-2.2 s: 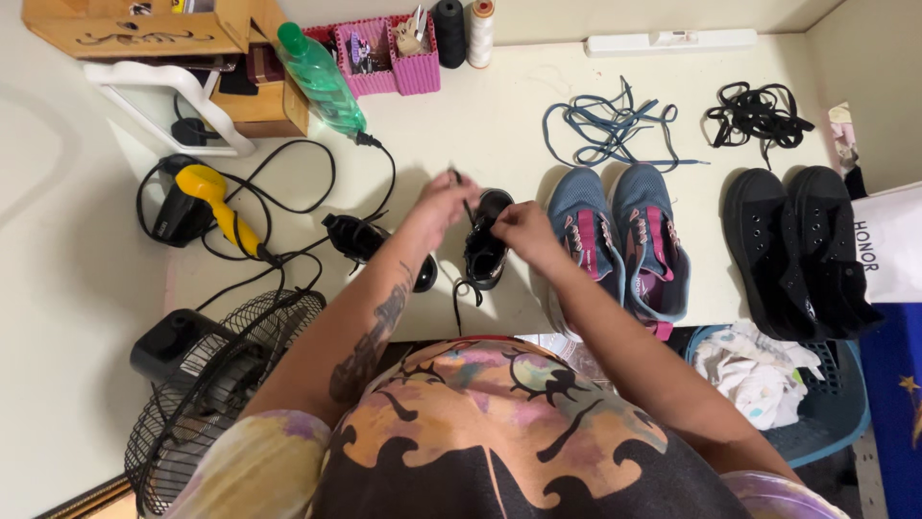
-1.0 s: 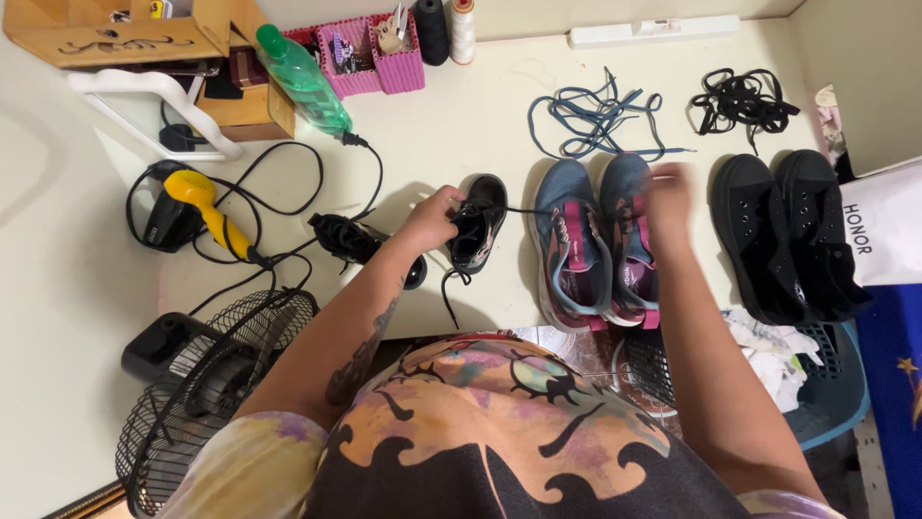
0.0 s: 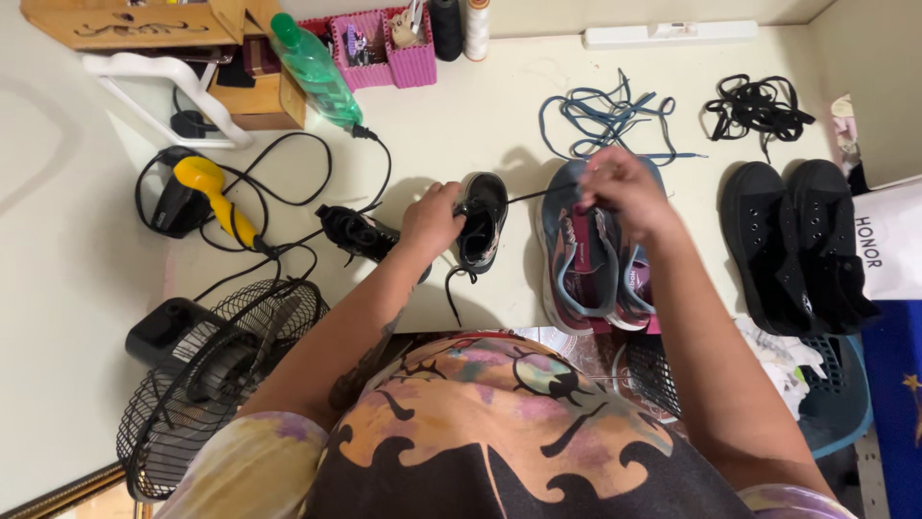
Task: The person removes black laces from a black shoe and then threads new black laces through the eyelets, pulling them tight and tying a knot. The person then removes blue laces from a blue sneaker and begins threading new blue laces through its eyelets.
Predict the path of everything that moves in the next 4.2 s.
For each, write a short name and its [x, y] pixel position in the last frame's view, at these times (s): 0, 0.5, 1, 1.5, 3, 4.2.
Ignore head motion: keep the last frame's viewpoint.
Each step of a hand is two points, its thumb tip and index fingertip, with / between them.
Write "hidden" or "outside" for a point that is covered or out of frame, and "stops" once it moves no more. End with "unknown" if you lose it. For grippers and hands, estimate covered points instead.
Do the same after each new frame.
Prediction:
black boot lace: [511, 200] [522, 193] [509, 204] [486, 186] [492, 203] [493, 209]
left hand: [461, 219]/[458, 192] [477, 241]/[461, 234] [491, 189]/[485, 186] [432, 198]/[429, 204] [468, 195]/[463, 188] [494, 206]/[485, 195]
right hand: [584, 181]/[590, 173] [682, 155]/[683, 150] [573, 207]/[583, 178] [530, 189]/[530, 192] [494, 235]/[496, 224] [490, 232]/[498, 226]

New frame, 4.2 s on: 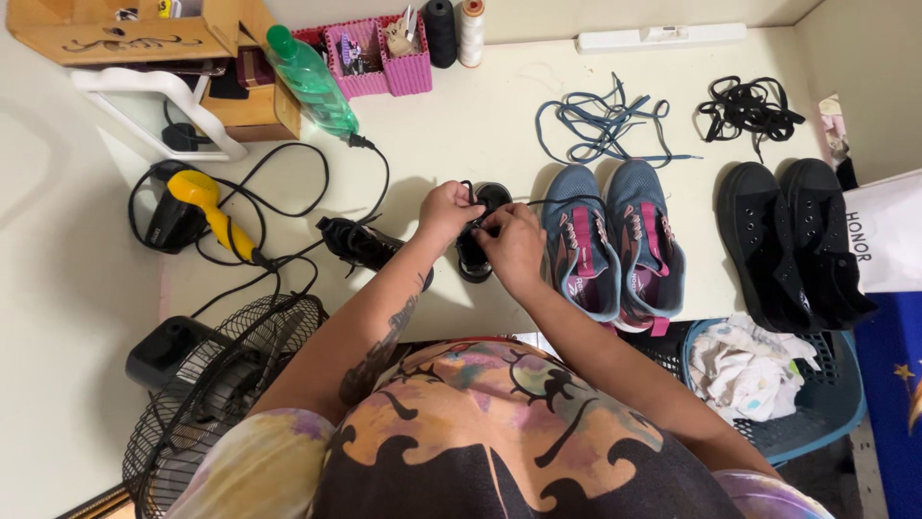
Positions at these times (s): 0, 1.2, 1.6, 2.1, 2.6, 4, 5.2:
black boot lace: [481, 212] [493, 198] [497, 213] [479, 212] [484, 215] [503, 229] [483, 226]
left hand: [483, 209]/[473, 199] [469, 215]/[470, 196] [465, 215]/[473, 191] [463, 217]/[463, 206] [458, 234]/[467, 229] [460, 234]/[473, 224] [477, 240]/[474, 234]
right hand: [478, 236]/[487, 229] [537, 171]/[533, 173] [545, 237]/[535, 233] [470, 247]/[476, 238] [500, 230]/[490, 196] [521, 225]/[522, 213] [487, 230]/[487, 220]

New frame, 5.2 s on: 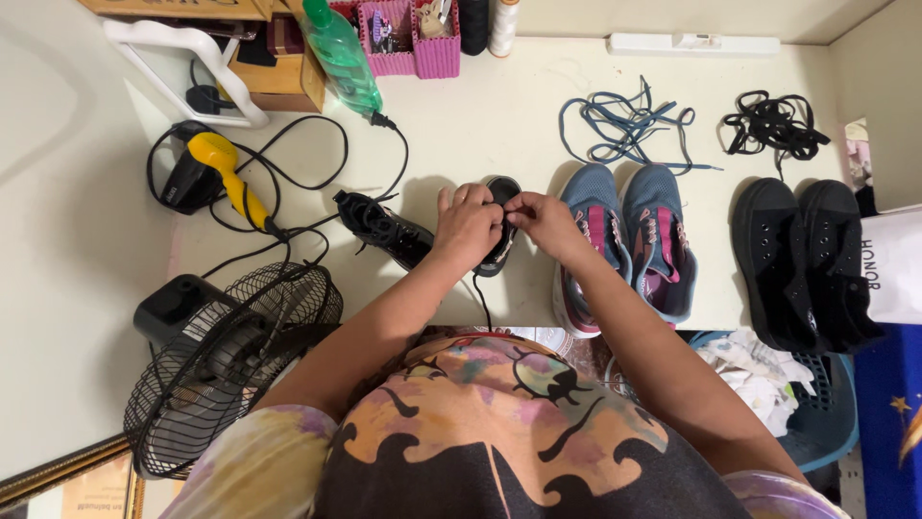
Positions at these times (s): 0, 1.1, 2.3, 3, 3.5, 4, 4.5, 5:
small glossy black boot: [498, 226] [504, 217] [514, 193] [509, 203] [503, 206] [503, 209] [498, 203] [512, 201]
black boot lace: [506, 216] [485, 233] [506, 234] [506, 234] [504, 237] [505, 239] [498, 235] [507, 233]
left hand: [499, 229]/[496, 223] [447, 244]/[446, 240] [493, 237]/[492, 204] [483, 245]/[481, 208] [504, 219]/[502, 207] [494, 213]/[504, 203] [497, 222]/[490, 192] [485, 233]/[479, 211]
right hand: [509, 221]/[510, 210] [520, 219]/[533, 207] [524, 244]/[537, 196] [530, 258]/[532, 201] [528, 262]/[532, 205] [523, 263]/[527, 209] [519, 252]/[531, 214] [525, 248]/[542, 223]

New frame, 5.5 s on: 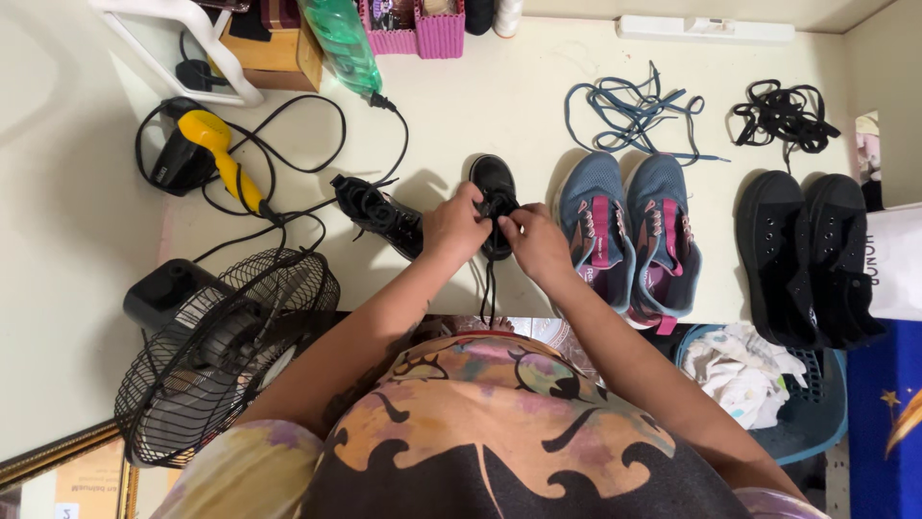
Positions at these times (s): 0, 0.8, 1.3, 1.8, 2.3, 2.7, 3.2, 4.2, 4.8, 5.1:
small glossy black boot: [493, 206] [492, 213] [487, 225] stops
black boot lace: [494, 213] [516, 201] [495, 203] [503, 223] [510, 179] [506, 182] [492, 196] [491, 191] [493, 214] [493, 217]
left hand: [489, 221]/[479, 200] [489, 217]/[485, 197] [499, 175]/[491, 195] [493, 169]/[491, 178] [522, 180]/[514, 199] [494, 175]/[490, 183] [434, 202]/[438, 187] [480, 180]/[494, 180] [477, 187]/[477, 207] [466, 226]/[460, 221]
right hand: [502, 223]/[509, 225] [551, 191]/[552, 187] [494, 217]/[497, 213] [516, 264]/[518, 253] [518, 176]/[505, 168] [520, 186]/[520, 166] [582, 191]/[574, 181] [512, 185]/[504, 182] [512, 184]/[511, 190] [515, 226]/[519, 216]

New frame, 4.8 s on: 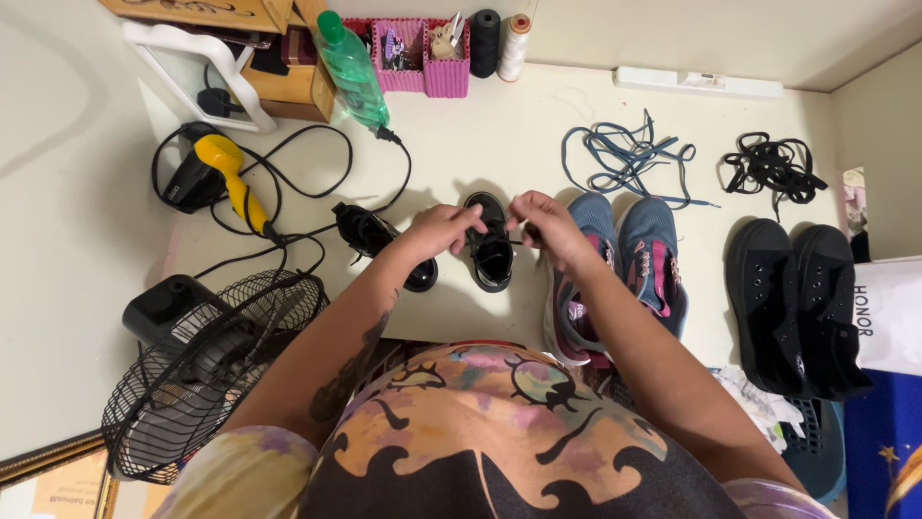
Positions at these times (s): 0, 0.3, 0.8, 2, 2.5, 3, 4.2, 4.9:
left hand: [480, 211]/[479, 232] [468, 249]/[463, 244] [474, 197]/[476, 208] [489, 214]/[496, 209] [484, 224]/[488, 208] [474, 222]/[477, 226] [477, 210]/[481, 221] [453, 205]/[449, 216]
right hand: [513, 210]/[512, 216] [515, 250]/[519, 241] [520, 178]/[512, 203] [496, 221]/[490, 217] [491, 213]/[494, 208] [495, 234]/[494, 218] [507, 229]/[512, 221] [546, 241]/[544, 233]

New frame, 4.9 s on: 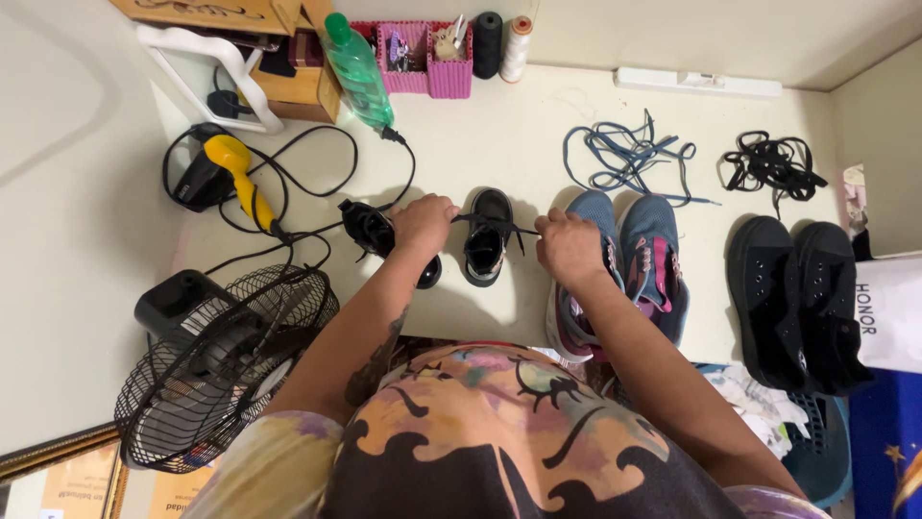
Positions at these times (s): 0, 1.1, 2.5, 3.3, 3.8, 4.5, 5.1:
small glossy black boot: [487, 236] [481, 252] [469, 213] [474, 210] [496, 222] [536, 192] [536, 192]
small glossy black boot: [383, 239] [413, 212] [420, 230] [434, 207] [443, 194] stops
black boot lace: [490, 222] [484, 201] stops
blue shoelaces: [628, 157] [628, 157] [628, 157] [628, 157] [628, 157] [664, 156] [678, 159]
left hand: [453, 205]/[450, 216] [386, 178]/[391, 179] [400, 183]/[408, 182] [435, 162]/[418, 144] [536, 151]/[535, 138] [594, 209]/[592, 203] [648, 134]/[642, 135]
right hand: [546, 241]/[544, 233] [486, 262]/[490, 249] [480, 207]/[473, 193] [483, 185]/[497, 169] [637, 225]/[643, 218] [634, 198]/[629, 191] [745, 124]/[747, 115]

